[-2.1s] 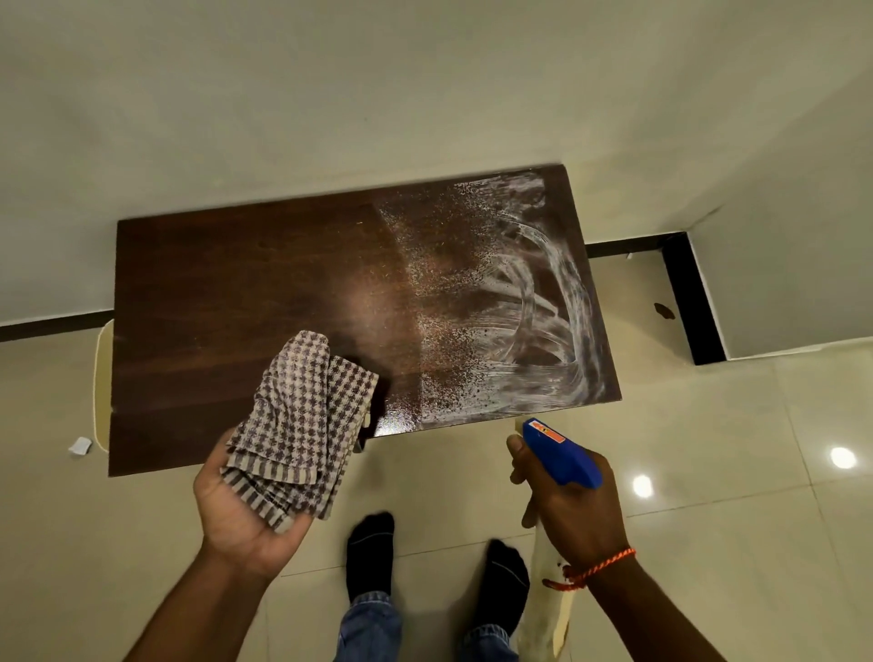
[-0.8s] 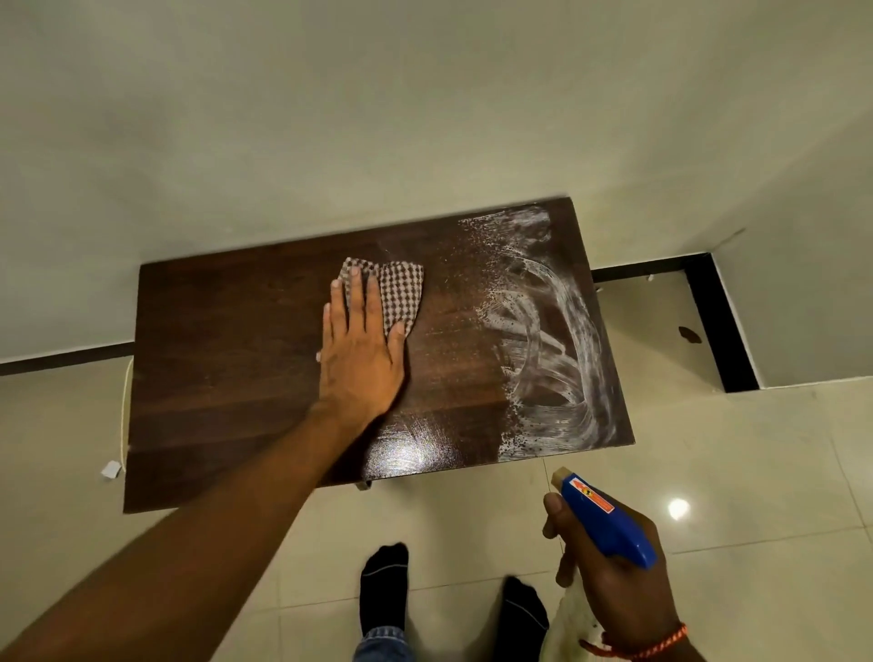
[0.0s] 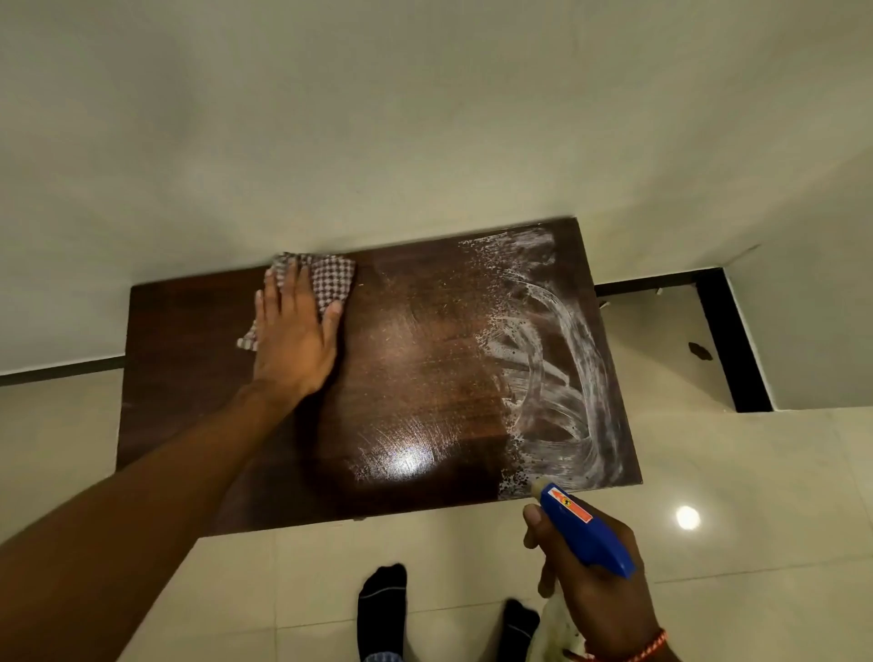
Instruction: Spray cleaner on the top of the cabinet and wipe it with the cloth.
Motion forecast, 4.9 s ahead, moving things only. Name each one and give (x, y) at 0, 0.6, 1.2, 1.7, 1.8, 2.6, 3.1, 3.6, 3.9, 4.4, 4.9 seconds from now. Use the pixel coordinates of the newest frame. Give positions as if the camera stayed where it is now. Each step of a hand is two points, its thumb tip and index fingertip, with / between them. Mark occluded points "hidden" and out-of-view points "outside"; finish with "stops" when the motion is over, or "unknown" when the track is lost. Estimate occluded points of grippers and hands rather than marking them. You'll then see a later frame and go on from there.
checkered cloth: (311, 289) (369, 304) (421, 270) (483, 424) (480, 357) (477, 361) (481, 445) (473, 375) (478, 404) (486, 439) (467, 265)
spray bottle with blue trigger head: (563, 601) (600, 602) (618, 622) (616, 644) (621, 637) (615, 629) (613, 589) (607, 594) (592, 562) (601, 556) (599, 566)
left hand: (330, 302)/(296, 272) (387, 328)/(362, 287) (428, 300)/(413, 257) (483, 450)/(488, 391) (483, 392)/(484, 336) (474, 395)/(480, 337) (471, 469)/(495, 411) (478, 415)/(481, 353) (468, 415)/(487, 357) (488, 474)/(504, 414) (480, 298)/(469, 247)
right hand: (529, 518)/(532, 529) (568, 512)/(566, 530) (583, 525)/(574, 531) (613, 555)/(585, 544) (613, 552)/(589, 534) (593, 527)/(582, 541) (592, 479)/(578, 506) (587, 484)/(573, 509) (574, 455)/(564, 469) (582, 453)/(571, 463) (575, 459)/(568, 449)

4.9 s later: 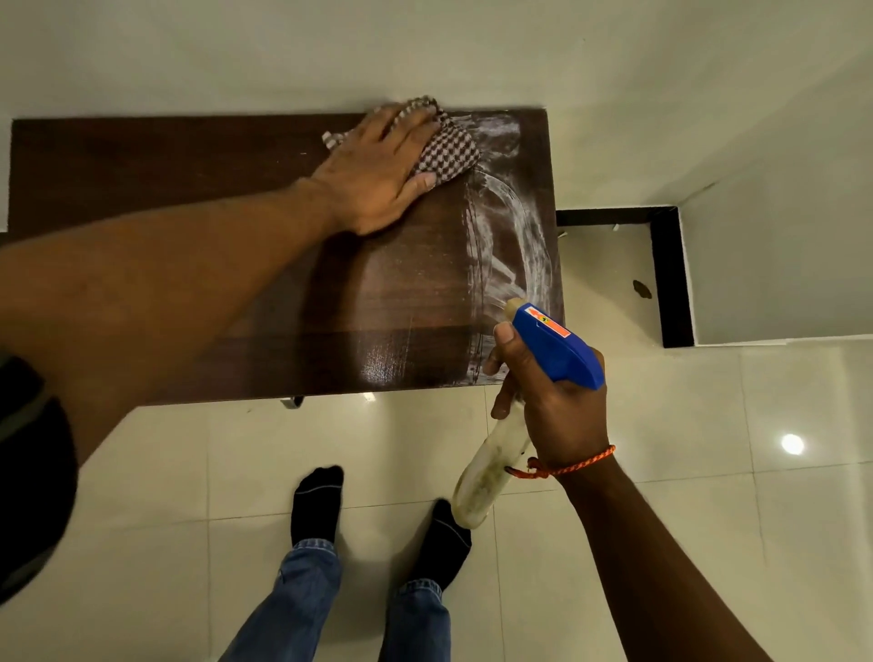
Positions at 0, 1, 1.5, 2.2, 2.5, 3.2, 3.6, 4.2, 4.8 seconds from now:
checkered cloth: (423, 143) (436, 331) (413, 146) (441, 142) (460, 287) (352, 420) (320, 384) (335, 344) (342, 286)
spray bottle with blue trigger head: (514, 423) (511, 410) (507, 415) (525, 409) (538, 419) (594, 343) (574, 303) (588, 438) (581, 528)
left hand: (433, 183)/(427, 126) (440, 366)/(461, 310) (425, 185)/(417, 127) (446, 186)/(446, 130) (472, 329)/(481, 261) (307, 377)/(369, 373) (265, 354)/(341, 367) (329, 334)/(361, 300) (351, 331)/(344, 259)
right hand: (505, 325)/(501, 317) (502, 317)/(498, 318) (496, 327)/(488, 325) (524, 312)/(517, 318) (542, 314)/(530, 327) (597, 190)/(596, 213) (579, 142)/(580, 178) (586, 309)/(586, 330) (585, 413)/(578, 426)

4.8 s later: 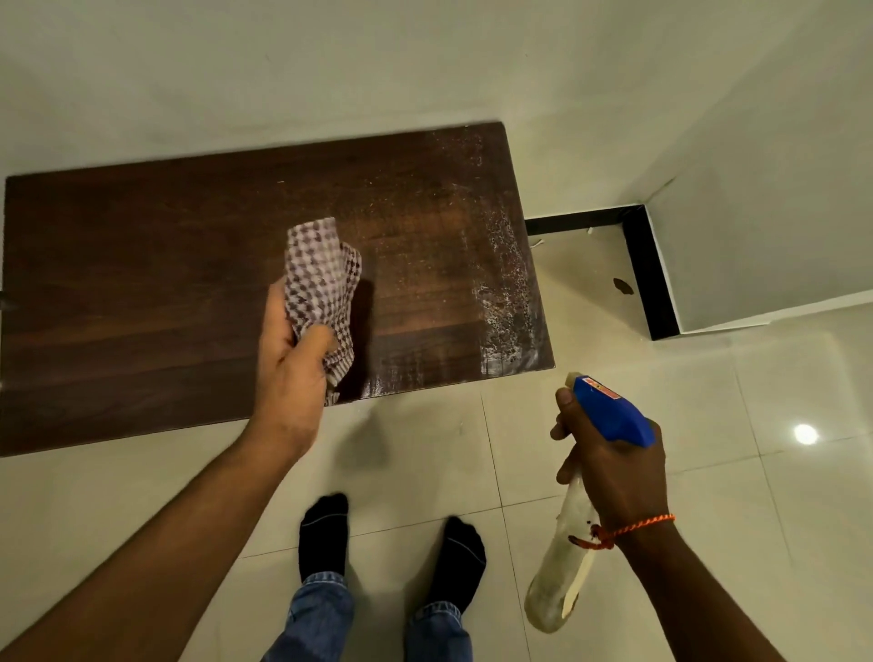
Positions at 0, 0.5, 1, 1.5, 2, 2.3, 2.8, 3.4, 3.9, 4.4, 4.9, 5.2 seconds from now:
checkered cloth: (322, 293) (474, 324) (516, 225) (480, 149) (310, 169) (468, 152) (515, 321) (101, 361) (83, 206) (387, 167) (487, 339) (471, 370)
spray bottle with blue trigger head: (578, 505) (577, 487) (576, 465) (556, 404) (537, 425) (567, 419) (545, 429) (394, 422) (412, 408) (502, 412) (526, 457) (522, 471)
left hand: (335, 336)/(323, 269) (493, 364)/(494, 308) (520, 251)/(543, 213) (473, 176)/(498, 146) (327, 196)/(331, 155) (482, 180)/(485, 138) (505, 368)/(543, 328) (118, 382)/(126, 345) (119, 195)/(64, 181) (434, 174)/(395, 140) (497, 409)/(515, 326) (459, 396)/(489, 341)
right hand: (569, 391)/(564, 406) (580, 395)/(568, 415) (570, 374)/(562, 409) (558, 321)/(542, 349) (541, 340)/(527, 369) (570, 330)/(553, 355) (543, 336)/(534, 375) (403, 336)/(382, 331) (424, 330)/(405, 336) (510, 322)/(499, 358) (538, 362)/(520, 397) (529, 373)/(513, 396)

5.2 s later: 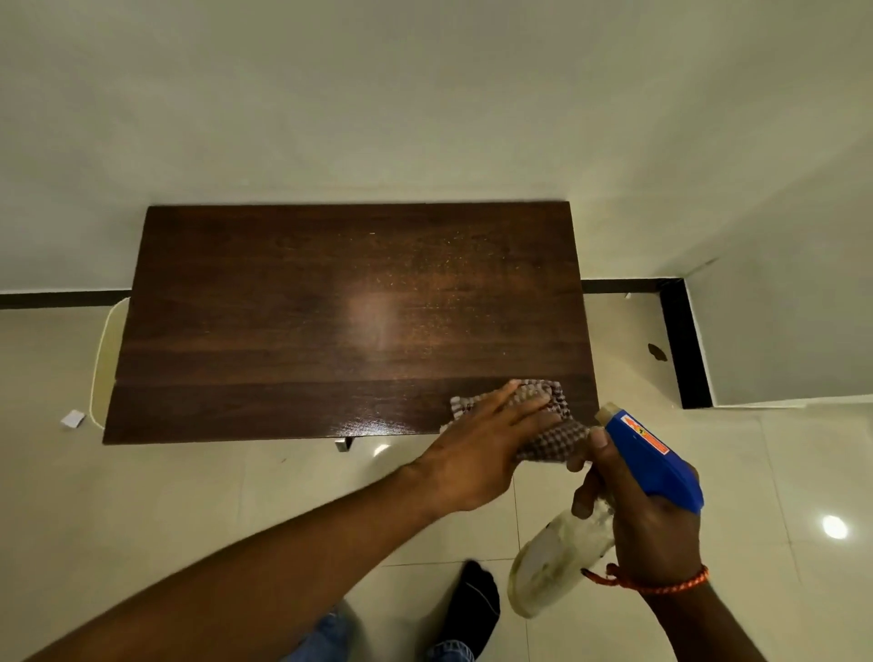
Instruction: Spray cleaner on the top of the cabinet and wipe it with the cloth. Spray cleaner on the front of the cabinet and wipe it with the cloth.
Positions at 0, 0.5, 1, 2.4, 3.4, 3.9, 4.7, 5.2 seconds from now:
checkered cloth: (529, 420) (346, 432) (379, 476) (414, 496) (423, 490) (459, 488) (527, 427) (510, 434)
spray bottle with blue trigger head: (589, 521) (559, 613) (509, 563) (537, 545) (523, 556) (542, 573) (544, 574) (532, 571)
left hand: (515, 443)/(548, 396) (316, 425)/(371, 397) (340, 480)/(390, 442) (378, 504)/(415, 469) (403, 496)/(423, 465) (479, 500)/(444, 487) (514, 433)/(550, 436) (495, 431)/(538, 441)
right hand: (603, 435)/(580, 452) (574, 487)/(566, 472) (511, 497)/(503, 501) (567, 507)/(563, 507) (540, 502)/(543, 508) (563, 520)/(569, 532) (558, 523)/(561, 526) (543, 519)/(540, 524)

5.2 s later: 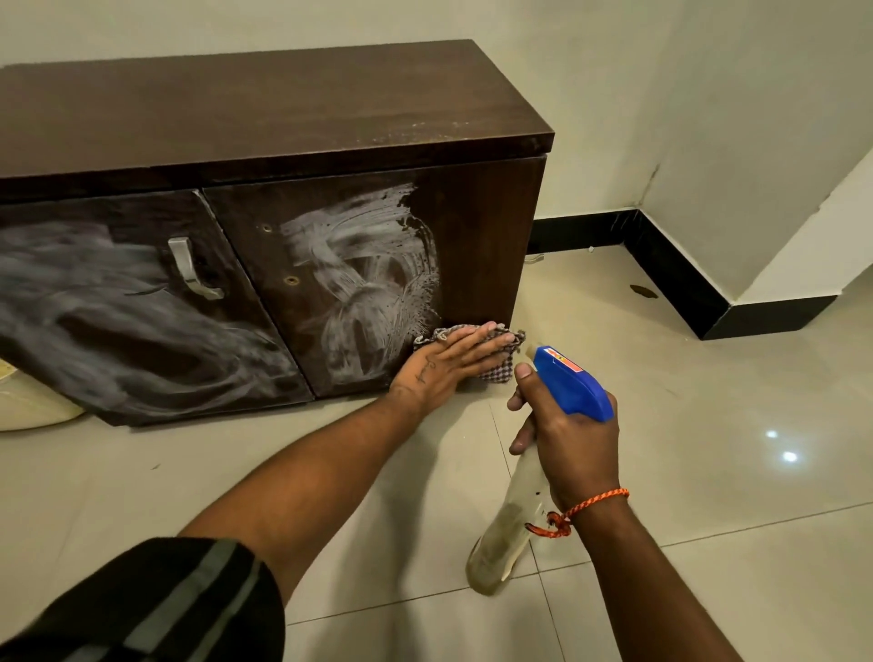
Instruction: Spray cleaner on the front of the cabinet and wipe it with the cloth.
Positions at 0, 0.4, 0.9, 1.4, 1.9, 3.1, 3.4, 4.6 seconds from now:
checkered cloth: (475, 352) (504, 200) (480, 351) (477, 346) (486, 169) (495, 283) (500, 162) (490, 276)
spray bottle with blue trigger head: (529, 472) (519, 454) (516, 466) (517, 467) (495, 453) (500, 445) (483, 440) (510, 437)
left hand: (456, 361)/(512, 345) (452, 220)/(541, 187) (467, 368)/(516, 346) (456, 353)/(514, 337) (428, 178)/(528, 152) (456, 290)/(527, 275) (450, 183)/(541, 149) (453, 282)/(518, 254)
right hand: (523, 363)/(521, 373) (519, 340)/(521, 338) (512, 361)/(510, 381) (513, 365)/(508, 384) (493, 350)/(501, 340) (498, 344)/(494, 360) (478, 337)/(482, 323) (511, 329)/(504, 356)

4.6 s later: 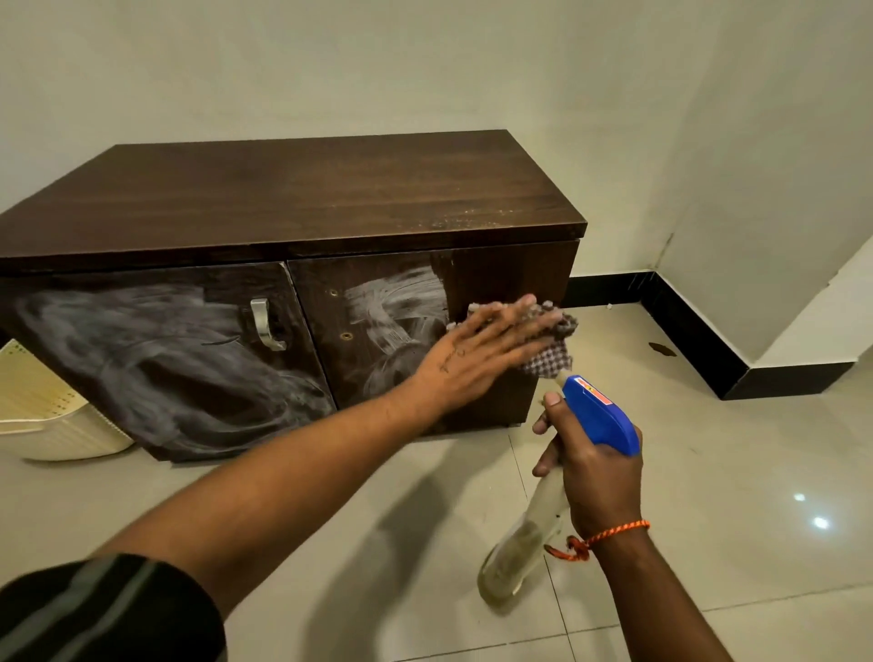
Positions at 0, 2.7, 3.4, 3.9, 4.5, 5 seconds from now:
checkered cloth: (525, 338) (127, 496) (367, 274) (399, 417) (399, 336) (416, 330)
spray bottle with blue trigger head: (550, 494) (472, 554) (477, 494) (501, 486) (496, 475) (491, 472)
left hand: (490, 342)/(552, 321) (97, 493)/(149, 466) (338, 292)/(382, 255) (390, 430)/(436, 419) (360, 354)/(418, 327) (420, 361)/(443, 328)
right hand: (550, 392)/(542, 416) (461, 441)/(468, 446) (478, 391)/(479, 394) (503, 391)/(504, 399) (501, 380)/(501, 392) (492, 384)/(491, 395)

